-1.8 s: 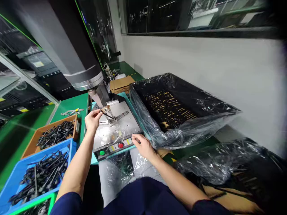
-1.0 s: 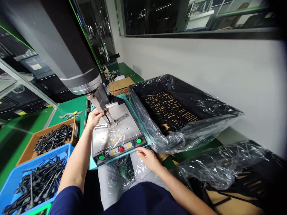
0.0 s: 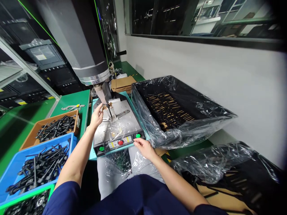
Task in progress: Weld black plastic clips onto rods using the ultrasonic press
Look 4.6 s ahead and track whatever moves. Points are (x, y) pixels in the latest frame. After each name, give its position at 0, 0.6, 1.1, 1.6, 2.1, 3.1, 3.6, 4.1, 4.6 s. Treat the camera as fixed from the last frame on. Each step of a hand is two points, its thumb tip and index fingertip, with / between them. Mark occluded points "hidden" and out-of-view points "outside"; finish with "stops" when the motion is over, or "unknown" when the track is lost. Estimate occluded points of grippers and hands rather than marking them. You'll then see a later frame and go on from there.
clear plastic film sheet: (122, 154) (122, 154) (122, 154) (118, 140) (113, 118) (118, 118) (113, 122) stops
left hand: (103, 112)/(103, 104) (108, 107)/(107, 107) (97, 116)/(95, 116) (103, 129)/(101, 131) (97, 111)/(94, 111) unknown
right hand: (135, 143)/(133, 141) (139, 146)/(137, 144) (138, 132)/(136, 131) (128, 122)/(128, 122) (128, 106)/(130, 103) (131, 100)/(133, 98) (136, 96)/(138, 93) (142, 138)/(143, 138) (140, 136)/(141, 137)

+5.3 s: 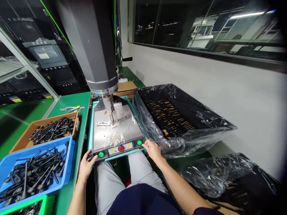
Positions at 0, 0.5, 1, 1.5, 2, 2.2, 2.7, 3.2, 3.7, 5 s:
clear plastic film sheet: (117, 128) (117, 128) (119, 131) (126, 153) (128, 175) (128, 176) (124, 168) stops
black plastic rod: (113, 117) (113, 117) (113, 117) (113, 117) (113, 117) (113, 117) (113, 117) (112, 117) (113, 135) hidden
left hand: (97, 155)/(92, 150) (104, 159)/(99, 159) (109, 158)/(108, 160) (109, 159)/(110, 159) (111, 180)/(109, 181) (113, 191)/(112, 193) (107, 192)/(103, 197) (103, 189)/(101, 189) (105, 161)/(102, 153) outside
right hand: (143, 144)/(145, 146) (145, 148)/(148, 143) (146, 150)/(146, 151) (148, 161)/(150, 159) (154, 172)/(154, 170) (153, 173)/(154, 172) (138, 141)/(137, 142) (110, 110)/(110, 111) (114, 121)/(115, 122) (146, 141)/(146, 139)

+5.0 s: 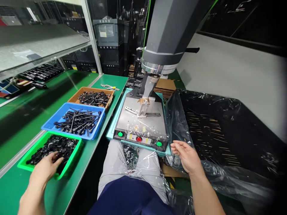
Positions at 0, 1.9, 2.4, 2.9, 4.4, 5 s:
black plastic rod: hidden hidden (146, 148) (144, 146) (146, 148) (151, 138)
small black plastic clip: hidden (122, 137) (137, 142) (137, 143) (141, 142) (145, 131)
left hand: (62, 155)/(60, 154) (125, 141)/(125, 137) (137, 146)/(138, 139) (136, 148)/(136, 142) (139, 144)/(141, 140) (146, 136)/(145, 129)

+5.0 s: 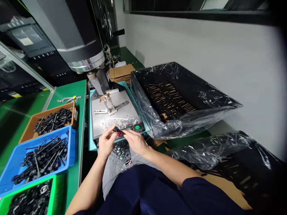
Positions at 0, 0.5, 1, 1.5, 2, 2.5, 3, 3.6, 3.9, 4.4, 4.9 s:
clear plastic film sheet: (123, 146) (123, 146) (123, 146) (123, 146) (123, 146) (123, 145) (115, 120) (116, 113) (116, 114) (114, 114) (114, 114)
black plastic rod: (123, 131) (107, 104) stops
left hand: (117, 133)/(115, 126) (102, 100)/(99, 97) (105, 98)/(104, 96) (101, 101)/(106, 97) (98, 104)/(98, 98) (107, 124)/(104, 126) (96, 106)/(92, 103) (95, 91)/(92, 89) (95, 92)/(93, 92) (80, 109)/(80, 109) (101, 139)/(94, 135)
right hand: (125, 135)/(120, 131) (134, 129)/(131, 120) (138, 136)/(135, 129) (134, 123)/(131, 119) (133, 120)/(131, 116) (129, 120)/(129, 121) (119, 101)/(124, 104) (115, 85)/(118, 88) (114, 87)/(118, 90) (128, 87)/(128, 87) (141, 129)/(144, 119)

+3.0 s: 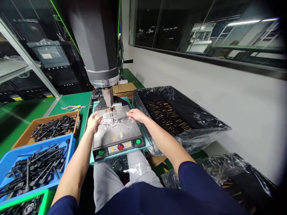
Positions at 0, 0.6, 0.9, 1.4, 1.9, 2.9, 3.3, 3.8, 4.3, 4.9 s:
clear plastic film sheet: (118, 131) (118, 125) (118, 126) (116, 126) (116, 126) (116, 126) (116, 126) (119, 133) (124, 168) (122, 167)
left hand: (103, 116)/(98, 113) (103, 102)/(99, 100) (102, 103)/(100, 103) (86, 117)/(86, 117) (101, 151)/(93, 146) (101, 153)/(93, 148) (102, 154)/(98, 152) (103, 155)/(102, 157) (108, 182)/(108, 185) (113, 190)/(111, 197)
right hand: (124, 114)/(129, 116) (121, 99)/(123, 102) (120, 101)/(123, 104) (134, 102)/(134, 102) (142, 143)/(145, 134) (140, 144)/(143, 136) (140, 146)/(141, 141) (140, 148)/(141, 148) (149, 164)/(149, 163) (128, 127)/(126, 127)

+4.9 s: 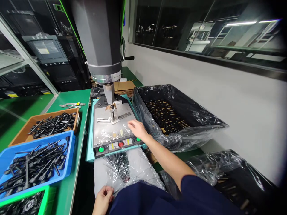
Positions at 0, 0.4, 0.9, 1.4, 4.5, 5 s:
black plastic rod: (113, 112) (114, 114) (113, 142) (56, 160) hidden hidden
black plastic rod: hidden hidden hidden hidden (180, 158) (126, 148)
left hand: (113, 187)/(111, 194) (101, 185)/(100, 188) (110, 156)/(109, 149) (68, 160)/(68, 159) (115, 153)/(114, 146) (114, 159)/(112, 149)
right hand: (129, 125)/(127, 124) (111, 107)/(111, 107) (109, 126)/(112, 127) (109, 148)/(109, 141) (188, 153)/(188, 154) (139, 141)/(140, 142)

